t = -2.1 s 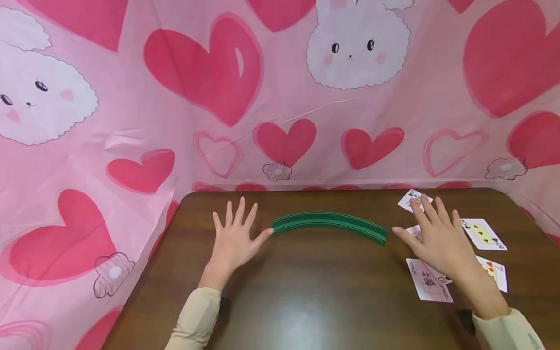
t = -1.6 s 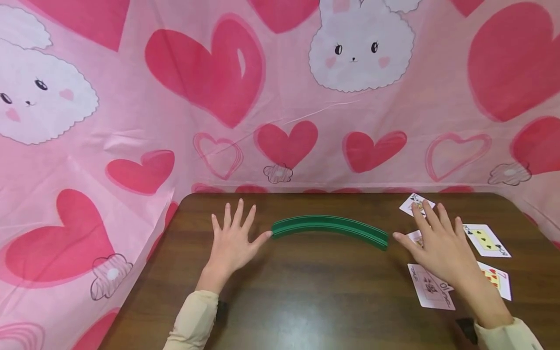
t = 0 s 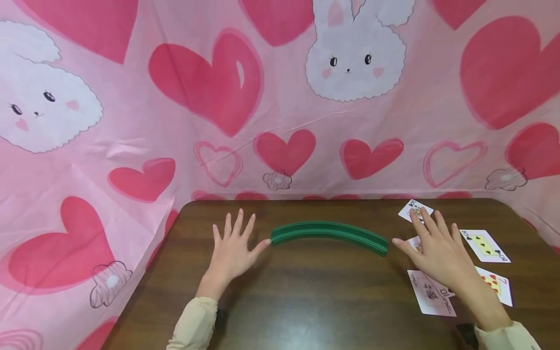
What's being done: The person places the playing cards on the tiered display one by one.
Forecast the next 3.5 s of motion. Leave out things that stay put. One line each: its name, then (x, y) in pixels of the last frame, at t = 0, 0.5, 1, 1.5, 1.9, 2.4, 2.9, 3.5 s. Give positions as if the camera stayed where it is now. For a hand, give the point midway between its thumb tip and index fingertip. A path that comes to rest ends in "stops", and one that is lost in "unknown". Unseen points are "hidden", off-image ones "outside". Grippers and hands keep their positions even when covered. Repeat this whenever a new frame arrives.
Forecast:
left hand: (260, 230) (263, 222) (272, 220) (279, 230) stops
right hand: (406, 228) (413, 226) (442, 217) (450, 211) (446, 202) (441, 201) (426, 207) (421, 212)

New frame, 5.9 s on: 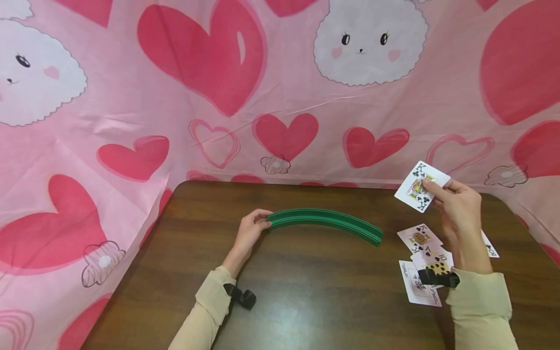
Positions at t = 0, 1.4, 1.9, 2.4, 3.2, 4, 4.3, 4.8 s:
king of clubs playing card: (422, 187) hidden (397, 179) (380, 178) (355, 179) (331, 182) (320, 186) (303, 193)

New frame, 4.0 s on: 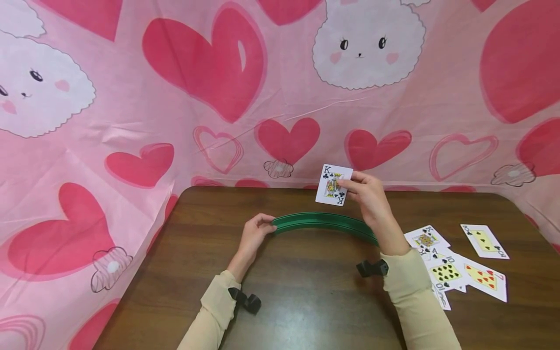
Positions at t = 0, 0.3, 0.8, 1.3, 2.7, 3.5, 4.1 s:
king of clubs playing card: (333, 185) (322, 188) (305, 196) (295, 202) (286, 205) stops
right hand: (340, 175) (329, 180) (311, 188) (299, 195) (290, 198) stops

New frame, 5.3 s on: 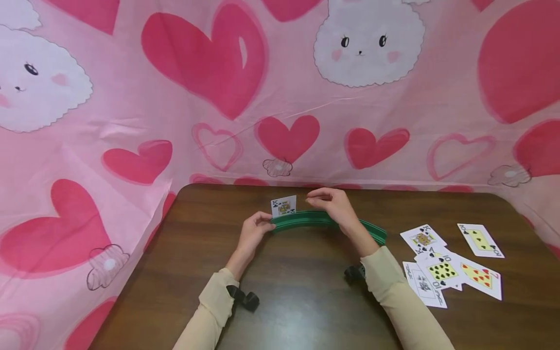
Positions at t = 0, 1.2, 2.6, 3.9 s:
king of spades playing card: (423, 239) (423, 239) (423, 239) (449, 216)
right hand: (309, 198) (397, 194) (438, 221) (453, 214)

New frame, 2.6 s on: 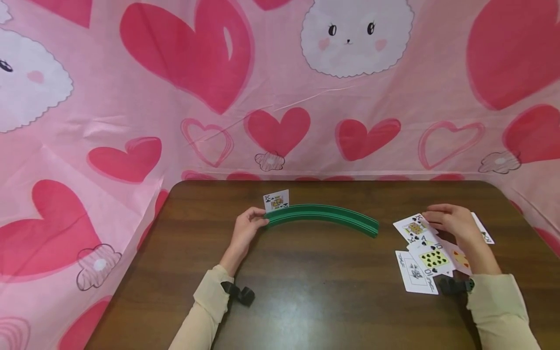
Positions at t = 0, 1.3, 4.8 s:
king of spades playing card: (416, 228) (439, 206) (403, 170)
right hand: (430, 211) (444, 203) (410, 155)

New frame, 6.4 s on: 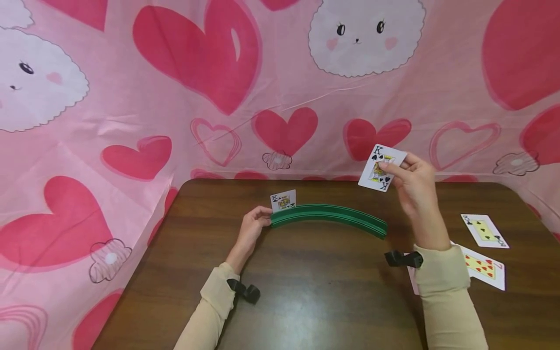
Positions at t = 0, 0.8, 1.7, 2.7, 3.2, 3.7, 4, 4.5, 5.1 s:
king of spades playing card: (382, 168) (366, 169) (344, 177) (332, 186) (326, 189) (320, 193) (315, 197) (312, 199) (309, 201)
right hand: (387, 157) (371, 155) (348, 164) (334, 175) (328, 178) (320, 183) (315, 187) (312, 189) (308, 193)

